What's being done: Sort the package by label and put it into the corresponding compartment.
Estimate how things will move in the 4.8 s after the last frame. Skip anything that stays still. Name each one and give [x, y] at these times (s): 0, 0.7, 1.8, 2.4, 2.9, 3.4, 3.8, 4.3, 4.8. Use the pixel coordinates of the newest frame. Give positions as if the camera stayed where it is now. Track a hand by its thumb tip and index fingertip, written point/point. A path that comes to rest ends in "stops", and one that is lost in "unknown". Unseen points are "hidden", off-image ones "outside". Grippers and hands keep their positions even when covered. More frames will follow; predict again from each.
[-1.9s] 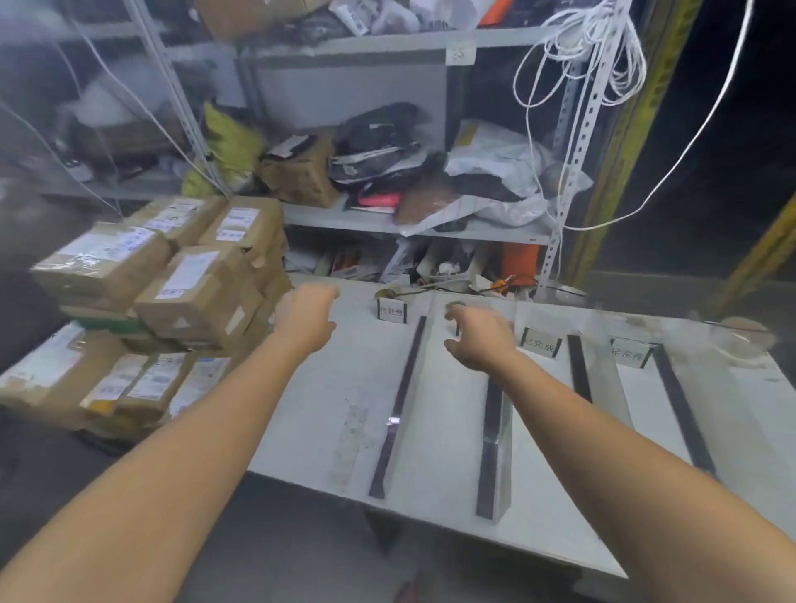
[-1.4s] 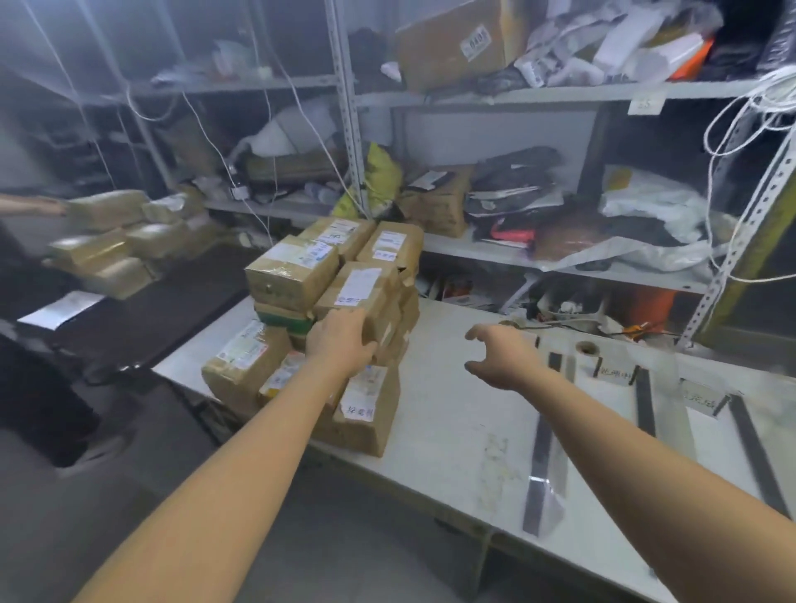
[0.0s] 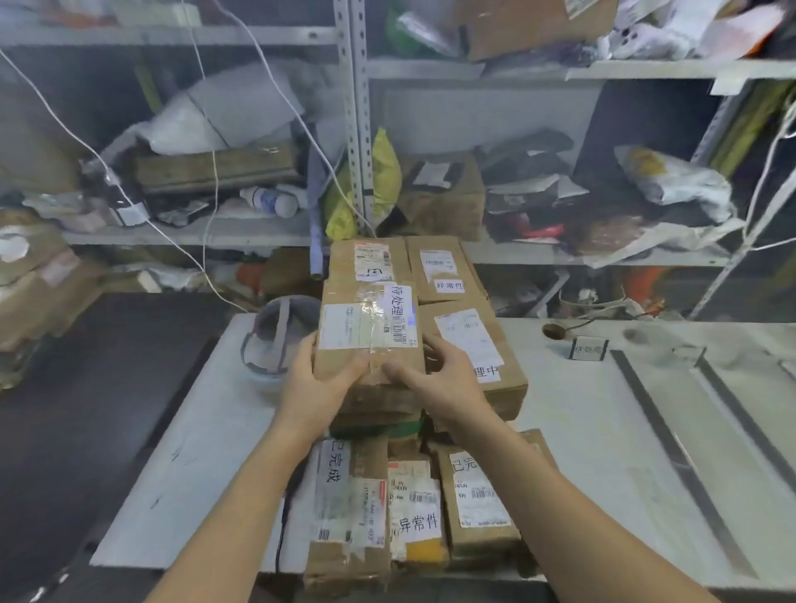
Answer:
taped cardboard box with wide label (待处理): [369, 338] [529, 324] [632, 389] [626, 380] [630, 395] stops
cardboard box with long white label (处理中): [476, 352] [476, 352] [476, 352] [476, 352] [476, 352] [476, 352] [471, 354] [473, 351] [515, 344]
left hand: [367, 353]/[334, 328] [535, 376]/[481, 303] [646, 407]/[618, 379] [631, 398]/[597, 377] [639, 379]/[596, 328] [559, 379]/[511, 353] [488, 366]/[444, 339] [491, 364]/[445, 342] [523, 360]/[492, 325]
right hand: [381, 361]/[401, 334] [559, 378]/[578, 336] [658, 412]/[657, 397] [647, 391]/[651, 379] [670, 366]/[656, 319] [605, 379]/[588, 330] [510, 365]/[510, 342] [513, 367]/[510, 349] [563, 368]/[565, 343]

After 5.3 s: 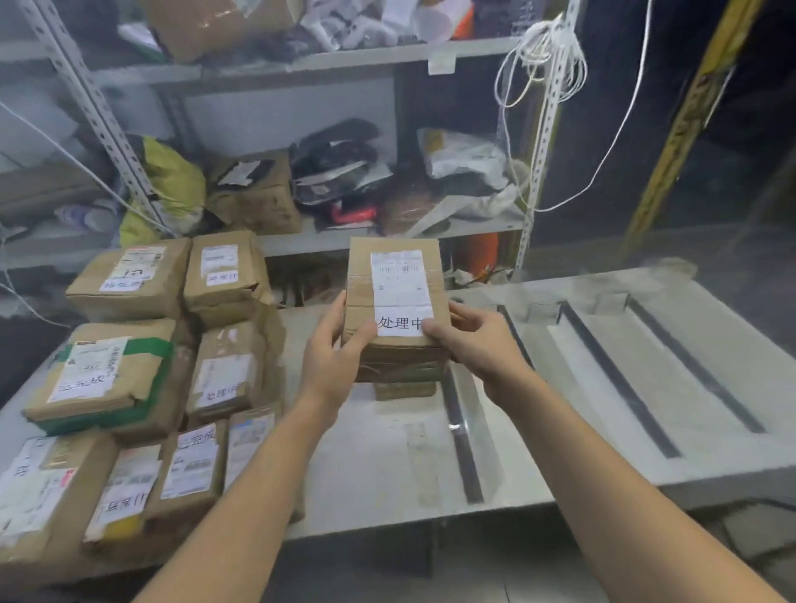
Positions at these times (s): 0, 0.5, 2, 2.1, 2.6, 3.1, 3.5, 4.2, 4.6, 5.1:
cardboard box with long white label (处理中): [397, 302] [525, 320] [495, 345] stops
cardboard box with green tape (已完成): [106, 375] [106, 375] [106, 375] [106, 375] [106, 375] [106, 375] [106, 375] [137, 355] [217, 341] [440, 365]
left hand: [375, 323]/[362, 290] [529, 333]/[501, 303] [483, 318]/[456, 298] [470, 310]/[445, 285] [327, 343]/[292, 303] [82, 411]/[52, 377] [24, 388]/outside [59, 379]/[48, 354] [111, 376]/[103, 333] [404, 419]/[376, 355]
right hand: [424, 325]/[424, 304] [567, 330]/[563, 317] [519, 328]/[522, 312] [512, 321]/[512, 299] [421, 333]/[413, 297] [226, 375]/[230, 332] [141, 388]/[164, 351] [86, 383]/[122, 352] [149, 388]/[179, 354] [441, 437]/[474, 392]

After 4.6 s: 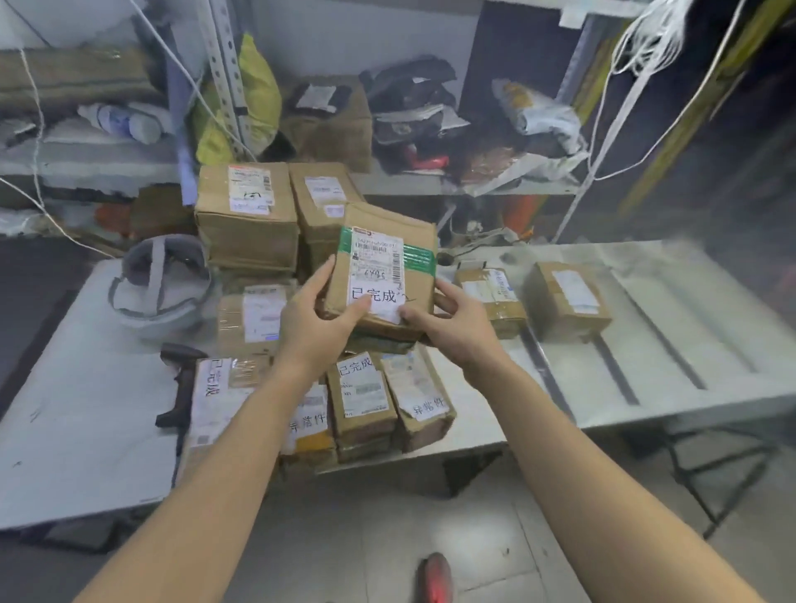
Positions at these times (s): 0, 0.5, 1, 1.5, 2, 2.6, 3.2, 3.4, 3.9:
cardboard box with green tape (已完成): [383, 274] [637, 313] [735, 308] [695, 295] [641, 300] stops
left hand: [369, 295]/[337, 254] [672, 340]/[631, 289] [784, 316]/[743, 275] [729, 292]/[696, 271] [675, 296]/[660, 286] [674, 288]/[656, 268] [636, 266]/[603, 232] [575, 293]/[542, 256] [419, 295]/[383, 269]
right hand: [400, 310]/[412, 280] [692, 355]/[689, 324] outside/[789, 313] [752, 292]/[746, 284] [689, 296]/[676, 285] [684, 290]/[674, 278] [658, 251]/[636, 229] [620, 262]/[598, 236] [500, 261]/[481, 234]

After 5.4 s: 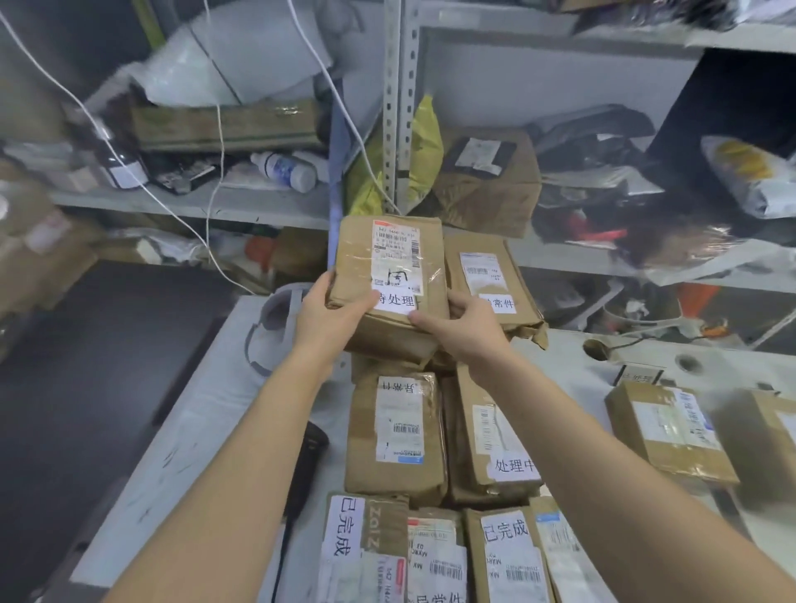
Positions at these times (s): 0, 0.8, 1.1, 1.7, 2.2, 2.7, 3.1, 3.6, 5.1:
large cardboard box marked 151 (待处理): [391, 281] outside outside [737, 577] [727, 561] [720, 561] stops
flat cardboard box (异常件): [490, 281] [490, 281] [490, 281] [490, 281] [490, 281] [490, 281] [490, 281] [488, 281] outside
left hand: [377, 294]/[347, 267] outside outside outside/[727, 585] outside/[728, 579] [739, 594]/[699, 530] [550, 421]/[518, 376] [488, 303]/[448, 282] outside
right hand: [408, 316]/[424, 296] outside outside outside outside outside/[773, 529] [645, 444]/[624, 391] [518, 311]/[528, 294] outside

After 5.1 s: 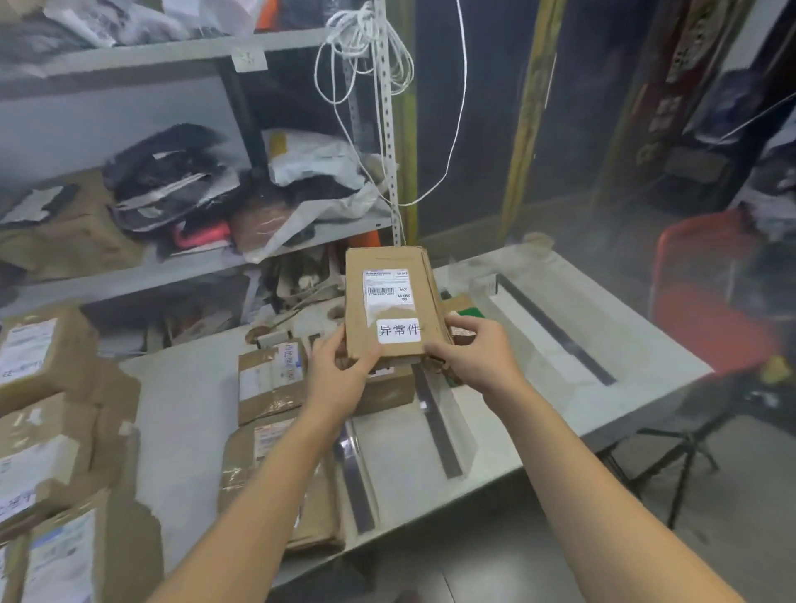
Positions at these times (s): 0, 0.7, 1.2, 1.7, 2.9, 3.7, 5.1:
flat cardboard box (异常件): [393, 303] [496, 276] [548, 285] [531, 301] [523, 315] stops
narrow cardboard box with torn label (处理中): [37, 466] [37, 466] [37, 466] [37, 466] [37, 466] [37, 466] [189, 376]
left hand: [377, 340]/[362, 320] [498, 298]/[481, 276] [558, 290]/[549, 289] [544, 316]/[536, 319] [297, 376]/[250, 347] outside [153, 409]/[154, 381]
right hand: [417, 344]/[439, 317] [534, 301]/[538, 286] [584, 287]/[585, 287] [569, 302]/[568, 305] [372, 331]/[352, 304] [70, 421]/[70, 392] [184, 403]/[184, 373]

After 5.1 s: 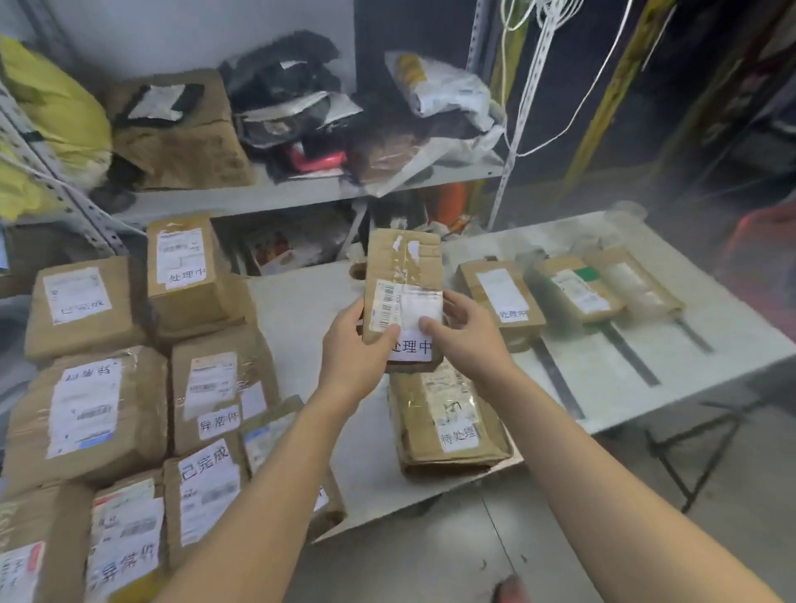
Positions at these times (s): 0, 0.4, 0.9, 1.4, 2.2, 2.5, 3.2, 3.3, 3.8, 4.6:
narrow cardboard box with torn label (处理中): [404, 298] [524, 297] [531, 273] [514, 276] stops
worn cardboard box with blue-marked label (异常件): [90, 413] [90, 413] [90, 413] [90, 413] [90, 413] [90, 413] [90, 413] [90, 413] [94, 410] [74, 368]
left hand: [392, 324]/[389, 298] [544, 321]/[518, 298] [541, 286]/[525, 268] [523, 283]/[496, 270] [416, 373]/[378, 348] [282, 436]/[245, 398] [14, 442]/outside outside [57, 437]/[47, 412] [19, 389]/outside
right hand: [426, 322]/[426, 293] [570, 321]/[555, 292] [568, 284]/[559, 267] [552, 286]/[544, 264] [498, 300]/[469, 278] [412, 329]/[384, 303] [183, 375]/[169, 344] [159, 388]/[147, 364] [91, 419]/[124, 378] [45, 388]/[105, 350]

